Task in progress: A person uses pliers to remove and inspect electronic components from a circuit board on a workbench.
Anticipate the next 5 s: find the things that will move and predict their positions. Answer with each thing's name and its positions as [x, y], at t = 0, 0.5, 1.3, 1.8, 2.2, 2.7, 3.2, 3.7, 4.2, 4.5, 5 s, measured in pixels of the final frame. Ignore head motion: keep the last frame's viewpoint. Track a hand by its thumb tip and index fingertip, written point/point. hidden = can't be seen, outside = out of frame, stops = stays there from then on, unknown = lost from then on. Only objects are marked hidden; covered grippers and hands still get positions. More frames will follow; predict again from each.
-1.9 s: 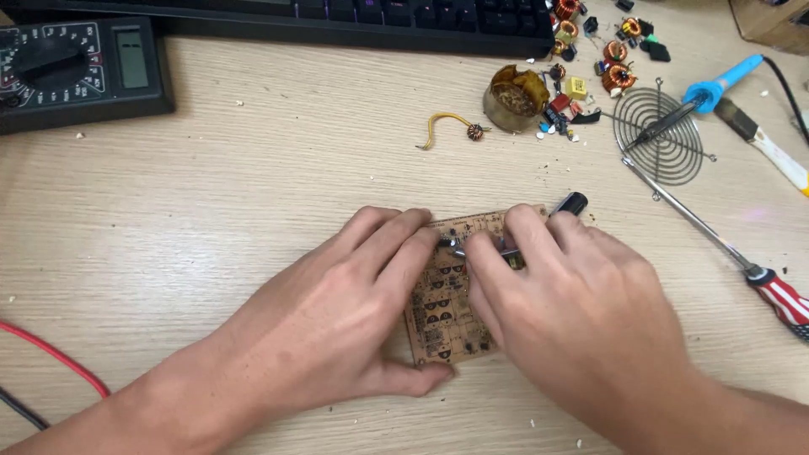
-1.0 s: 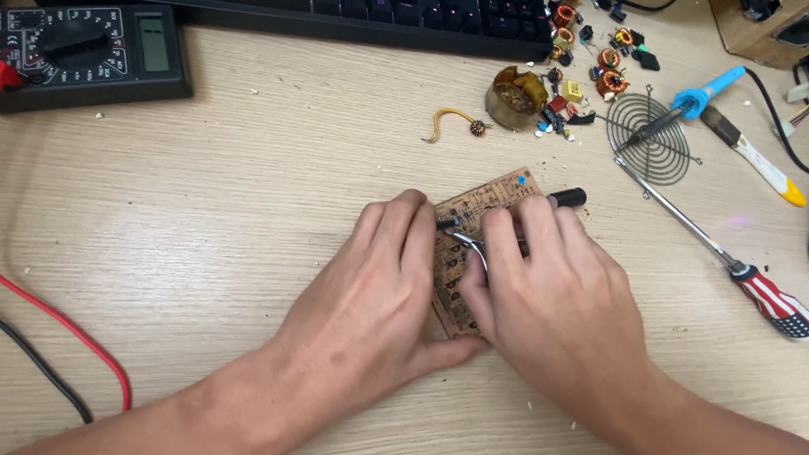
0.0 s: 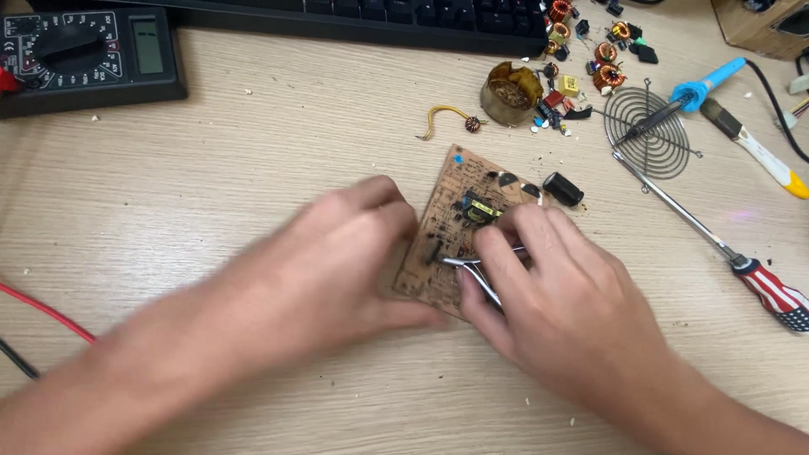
brown circuit board: [478, 243] [475, 232] [481, 225] [479, 225] [482, 227] [489, 231] [497, 226] [500, 223] [499, 233] stops
small steel pliers: [480, 267] [500, 262] [500, 254] [496, 259] [516, 253] [495, 270] [513, 284] [503, 275] [497, 276] [488, 279] [495, 282]
black IC chip: [434, 252] [444, 278] [444, 278] [444, 278] [444, 278] [444, 278] [444, 278] [444, 278] [448, 282] stops
short yellow wire: [435, 110] [408, 109] [395, 115] stops
left hand: [443, 331]/[405, 260] [428, 336]/[447, 146] [434, 335]/[447, 146] [434, 335]/[451, 145] [436, 338]/[450, 145] [437, 336]/[467, 156] [458, 306]/[467, 261] [450, 331]/[471, 172] [452, 331]/[462, 182] stops
right hand: [465, 268]/[489, 253] [488, 271]/[501, 241] [488, 265]/[504, 238] [484, 269]/[496, 238] [509, 262]/[518, 240] [484, 280]/[497, 255] [497, 302]/[512, 269] [495, 285]/[505, 258] [494, 284]/[506, 279] [504, 283]/[523, 291] [509, 285]/[525, 287]

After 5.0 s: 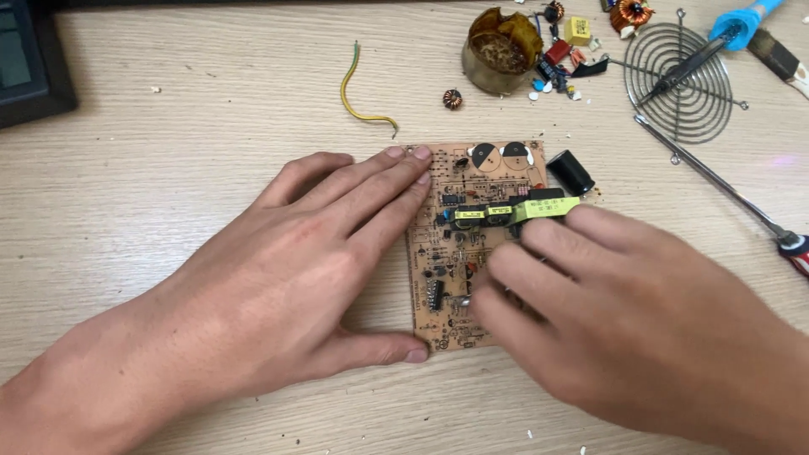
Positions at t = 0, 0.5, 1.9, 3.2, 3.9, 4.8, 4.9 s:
brown circuit board: [480, 245] [483, 246] [504, 239] [502, 260] [445, 262] [380, 292] [382, 291]
small steel pliers: [482, 300] [478, 302] [516, 297] [615, 330] [547, 282] [485, 280] [490, 280]
black IC chip: [435, 296] [435, 297] [470, 312] hidden [502, 265] [442, 264] [443, 265]
black cylindrical capacitor: [570, 173] [570, 173] [570, 173] [580, 169] [564, 132] stops
left hand: [429, 365]/[430, 180] [429, 363]/[430, 182] [484, 332]/[431, 200] [545, 339]/[491, 223] [467, 214]/[412, 178] [350, 257]/[378, 176] [352, 258]/[377, 175]
right hand: [498, 305]/[519, 302] [479, 302]/[499, 295] [533, 306]/[537, 307] [605, 344]/[633, 322] [538, 297]/[560, 273] [470, 293]/[502, 288] [478, 288]/[507, 289]

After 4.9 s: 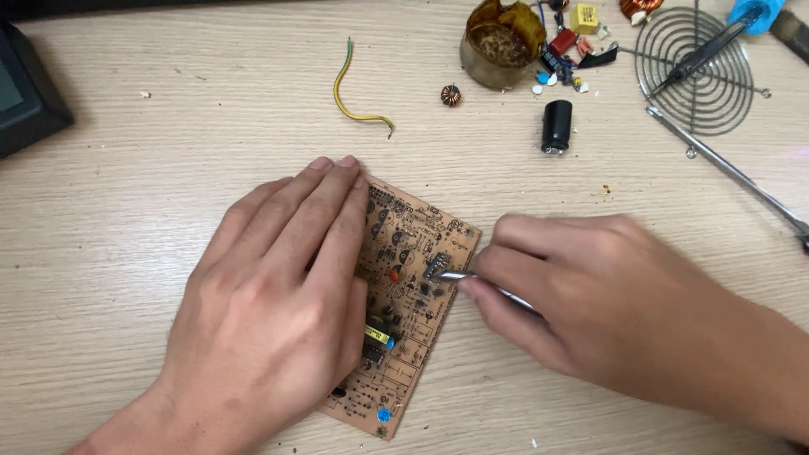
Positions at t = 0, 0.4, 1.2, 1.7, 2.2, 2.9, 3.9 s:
brown circuit board: [368, 294] [377, 297] [366, 299] [372, 295] [372, 296] [374, 293] [370, 272]
small steel pliers: [483, 282] [491, 279] [472, 274] [484, 271] [479, 275] [548, 262] hidden
black IC chip: [436, 267] [440, 271] [435, 273] [437, 275] [440, 276] [440, 264] [499, 282]
left hand: [339, 260]/[363, 177] [347, 268]/[371, 185] [346, 259]/[366, 182] [351, 255]/[375, 178] [352, 256]/[377, 178] [447, 286]/[405, 251] [501, 291]/[503, 259]
right hand: [470, 291]/[501, 291] [468, 290]/[508, 287] [453, 284]/[505, 280] [469, 282]/[516, 278] [448, 293]/[506, 283] [520, 302]/[552, 256] [520, 285]/[515, 263]

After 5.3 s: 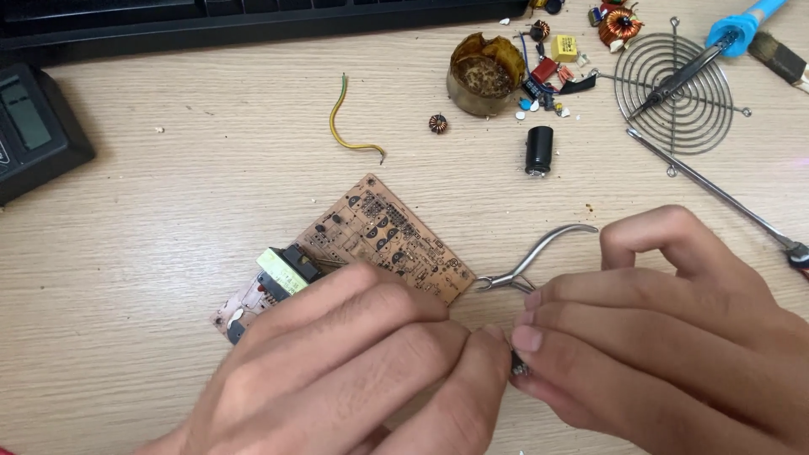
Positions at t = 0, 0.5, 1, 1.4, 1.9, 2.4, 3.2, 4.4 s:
small steel pliers: [528, 267] [528, 267] [528, 267] [528, 267] [528, 267] [528, 267] [528, 267] [534, 295]
black IC chip: [517, 363] [501, 333] [520, 370] [533, 368] [524, 342] [518, 334] [491, 305] [470, 302]
left hand: [553, 330]/[539, 342] [495, 298]/[468, 329] [510, 314]/[490, 353] [504, 317]/[487, 350] [498, 318]/[490, 340] [486, 319]/[485, 327] [487, 326]/[492, 335] [474, 344]/[464, 299]

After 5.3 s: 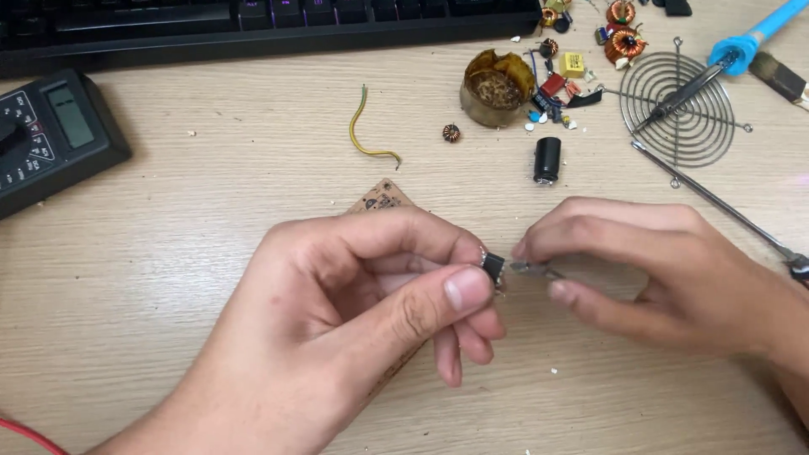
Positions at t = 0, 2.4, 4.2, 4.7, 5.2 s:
small steel pliers: [551, 270] hidden hidden hidden [604, 348]
black IC chip: [493, 268] [519, 317] [544, 396] [537, 369] [529, 341]
left hand: [480, 287]/[489, 299] [516, 339]/[503, 380] [528, 399]/[521, 412] outside [511, 433]/[517, 428]

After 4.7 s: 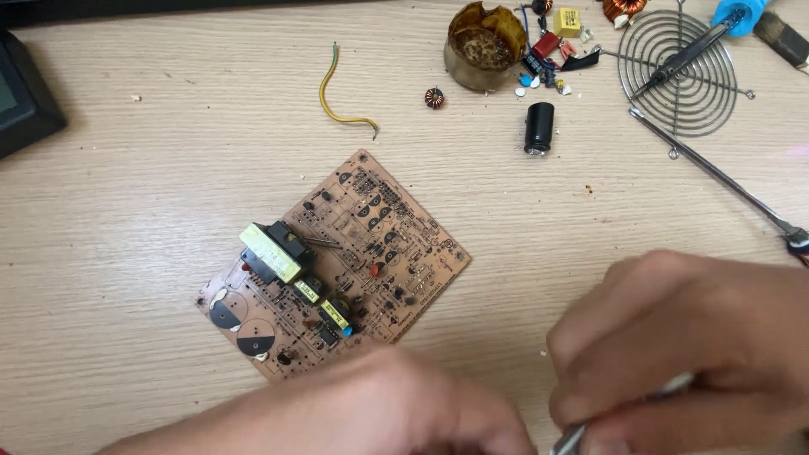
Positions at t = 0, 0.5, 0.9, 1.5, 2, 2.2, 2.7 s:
small steel pliers: hidden [606, 349] [628, 367] [619, 351] [621, 346] [619, 350] [591, 371]
black IC chip: [532, 372] [524, 342] [539, 365] [535, 365] [533, 359] [532, 359] [530, 369]
left hand: outside [503, 450]/[510, 439] [535, 432]/[538, 424] [541, 413]/[540, 404] [520, 392]/[518, 383] [519, 388]/[517, 379] [531, 375]/[525, 371]

